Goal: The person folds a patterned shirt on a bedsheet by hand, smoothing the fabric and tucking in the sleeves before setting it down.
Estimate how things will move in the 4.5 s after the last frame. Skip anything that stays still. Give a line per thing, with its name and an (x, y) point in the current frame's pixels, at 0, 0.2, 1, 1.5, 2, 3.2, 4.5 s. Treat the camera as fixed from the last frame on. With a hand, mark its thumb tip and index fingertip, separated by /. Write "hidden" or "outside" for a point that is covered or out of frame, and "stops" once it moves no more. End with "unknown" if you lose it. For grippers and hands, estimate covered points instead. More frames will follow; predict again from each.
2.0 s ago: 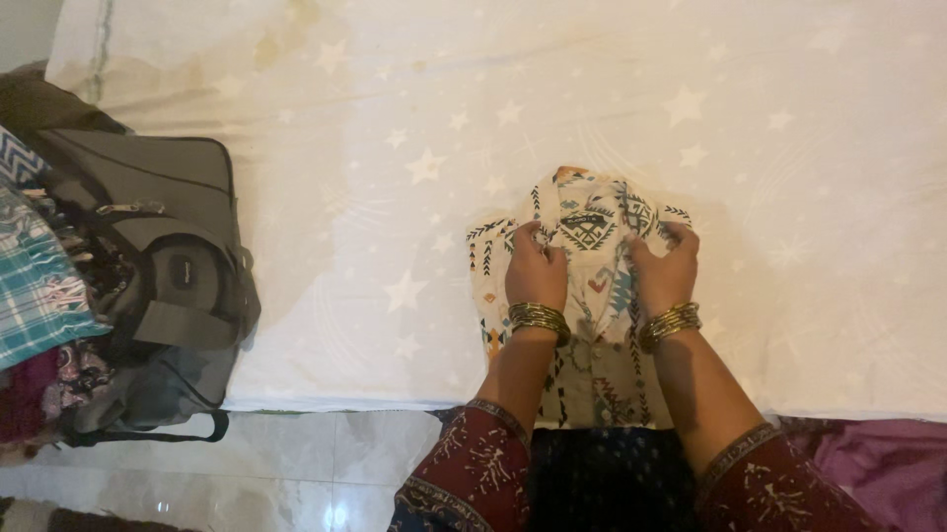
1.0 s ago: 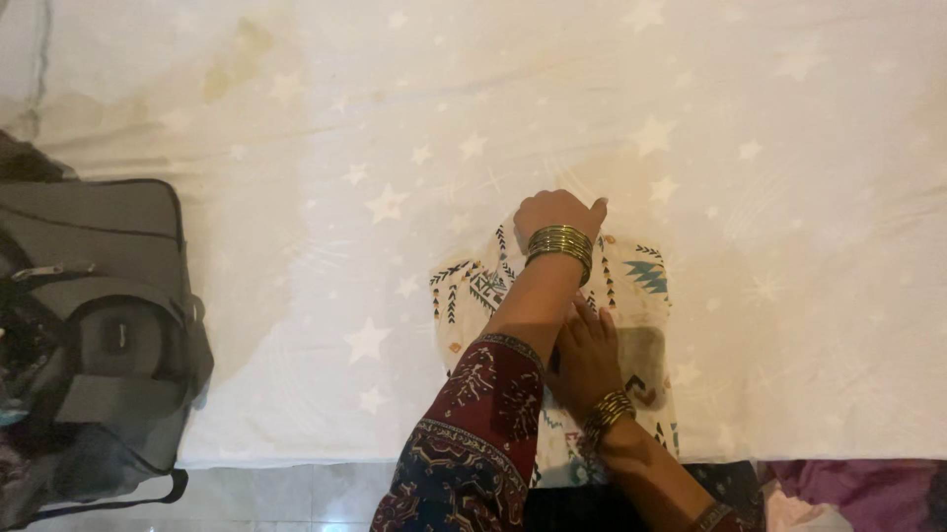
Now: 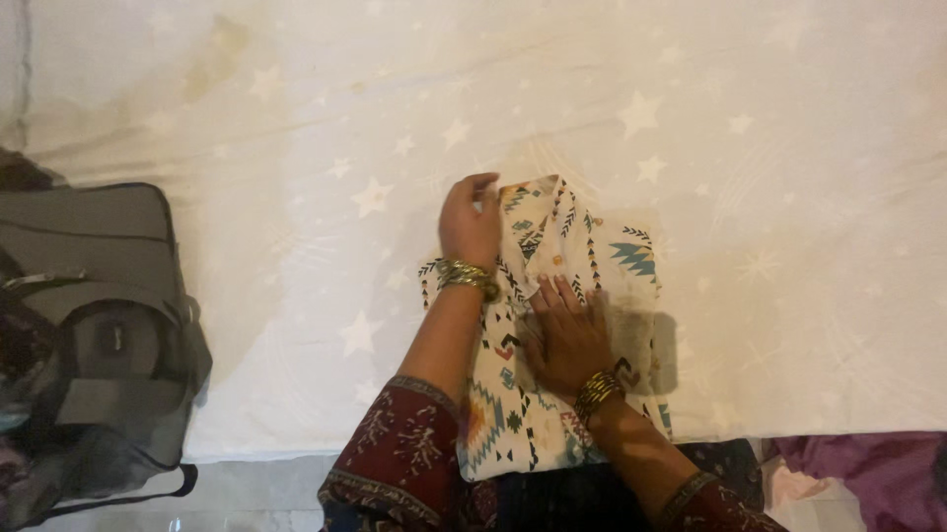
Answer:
left hand: (488, 191)/(491, 182) (389, 245)/(399, 241) (510, 224)/(517, 210) (512, 247)/(535, 236) (536, 253)/(536, 247) (544, 347)/(518, 294) (542, 354)/(543, 311)
right hand: (528, 334)/(535, 293) (530, 339)/(536, 299) (528, 333)/(534, 298) (614, 309)/(583, 281) (577, 315)/(567, 275) (564, 311)/(560, 268) (580, 346)/(573, 308)

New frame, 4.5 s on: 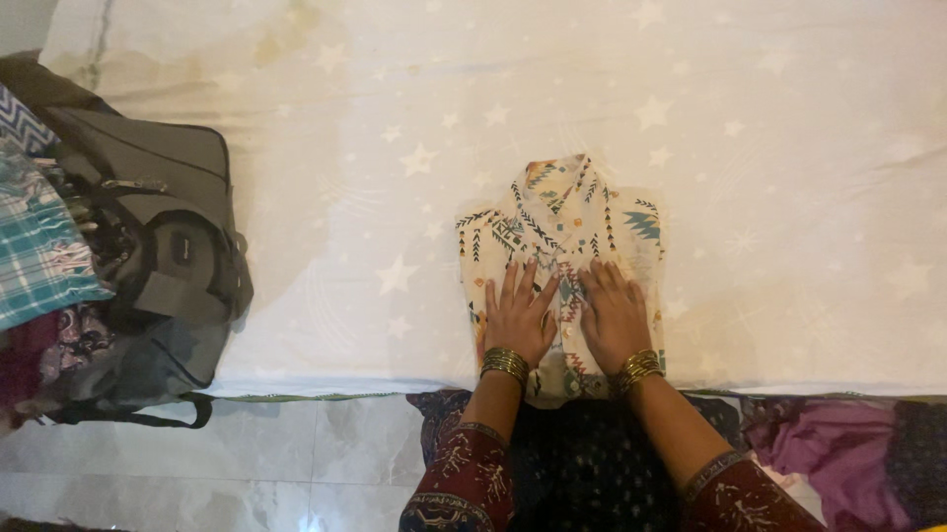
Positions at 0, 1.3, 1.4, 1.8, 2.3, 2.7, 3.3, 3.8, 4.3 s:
left hand: (552, 316)/(556, 275) (556, 318)/(567, 284) (560, 321)/(565, 290) (555, 318)/(564, 287) (559, 303)/(562, 272) (575, 342)/(538, 302) (578, 342)/(542, 302) stops
right hand: (587, 306)/(584, 272) (587, 291)/(577, 276) (582, 311)/(569, 290) (571, 286)/(569, 244) (580, 275)/(579, 228) (586, 353)/(567, 313) (595, 236)/(586, 201) (573, 288)/(571, 243) (580, 294)/(574, 252)

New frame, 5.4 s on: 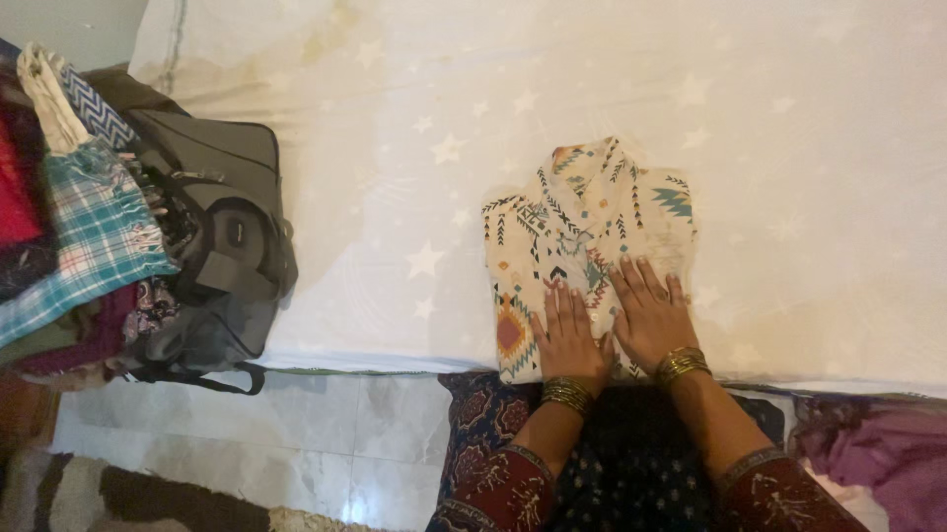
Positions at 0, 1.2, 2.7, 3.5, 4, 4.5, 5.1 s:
left hand: (608, 332)/(571, 291) (570, 280)/(558, 232) (549, 320)/(528, 276) (548, 328)/(527, 284) (476, 295)/(456, 286) (516, 282)/(494, 294) (516, 288)/(503, 288)
right hand: (617, 315)/(613, 271) (583, 302)/(576, 258) (583, 303)/(576, 256) (579, 307)/(571, 264) (722, 261)/(732, 253) (661, 283)/(671, 298) (682, 276)/(677, 280)

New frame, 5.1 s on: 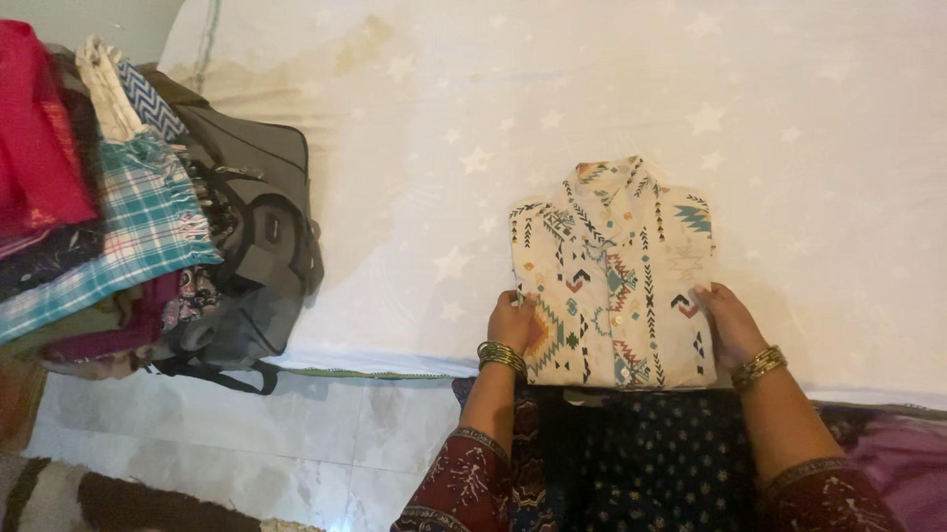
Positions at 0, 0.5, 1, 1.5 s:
cream patterned shirt: (614, 285) (596, 282) (585, 236) (376, 92)
left hand: (533, 296)/(517, 297) (527, 285)/(519, 271) (508, 232)/(510, 208) (305, 81)/(301, 48)
right hand: (693, 288)/(686, 292) (683, 252)/(667, 245) (639, 214)/(638, 194) (432, 63)/(431, 34)

